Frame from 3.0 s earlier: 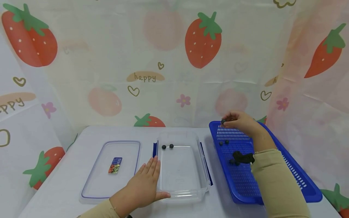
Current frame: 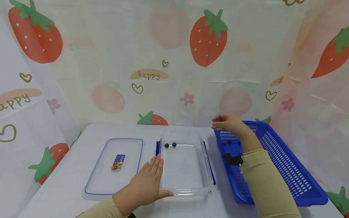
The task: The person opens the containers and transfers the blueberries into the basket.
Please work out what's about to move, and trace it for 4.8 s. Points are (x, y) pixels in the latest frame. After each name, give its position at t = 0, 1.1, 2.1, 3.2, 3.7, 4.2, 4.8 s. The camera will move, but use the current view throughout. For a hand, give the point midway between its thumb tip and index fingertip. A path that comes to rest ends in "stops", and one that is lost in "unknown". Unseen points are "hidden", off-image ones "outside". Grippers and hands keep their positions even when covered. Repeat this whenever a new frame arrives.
dark blueberry: (166, 145) (166, 145) (166, 145) (166, 140) (176, 128) (201, 117) (237, 120)
right hand: (208, 122) (165, 136) (166, 144) (164, 139) (173, 127) (197, 117) (230, 120)

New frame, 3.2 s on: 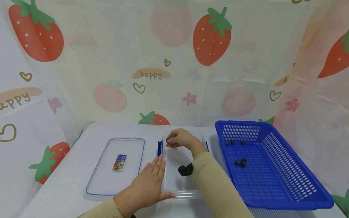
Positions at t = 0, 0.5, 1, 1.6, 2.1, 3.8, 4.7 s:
dark blueberry: (167, 140) (178, 129) (203, 117) (240, 121) (257, 130) (251, 144) (251, 144)
right hand: (166, 139) (175, 128) (199, 117) (233, 120) (249, 130) (257, 142) (247, 123)

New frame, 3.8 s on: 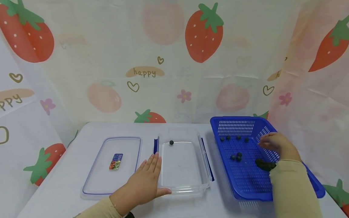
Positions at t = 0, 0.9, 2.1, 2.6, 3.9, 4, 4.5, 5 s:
dark blueberry: (171, 142) (171, 142) (171, 142) (171, 142) (163, 146) (163, 146) (162, 151) (163, 143)
right hand: (251, 137) (242, 119) (179, 126) (172, 134) (163, 145) (163, 145) (162, 148) (162, 142)

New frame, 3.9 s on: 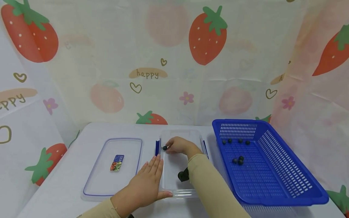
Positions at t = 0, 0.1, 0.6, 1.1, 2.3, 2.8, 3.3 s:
dark blueberry: (165, 148) (165, 148) (164, 152) (165, 145) (224, 129) (255, 146) hidden
right hand: (165, 147) (165, 147) (164, 150) (164, 144) (218, 129) (246, 145) unknown

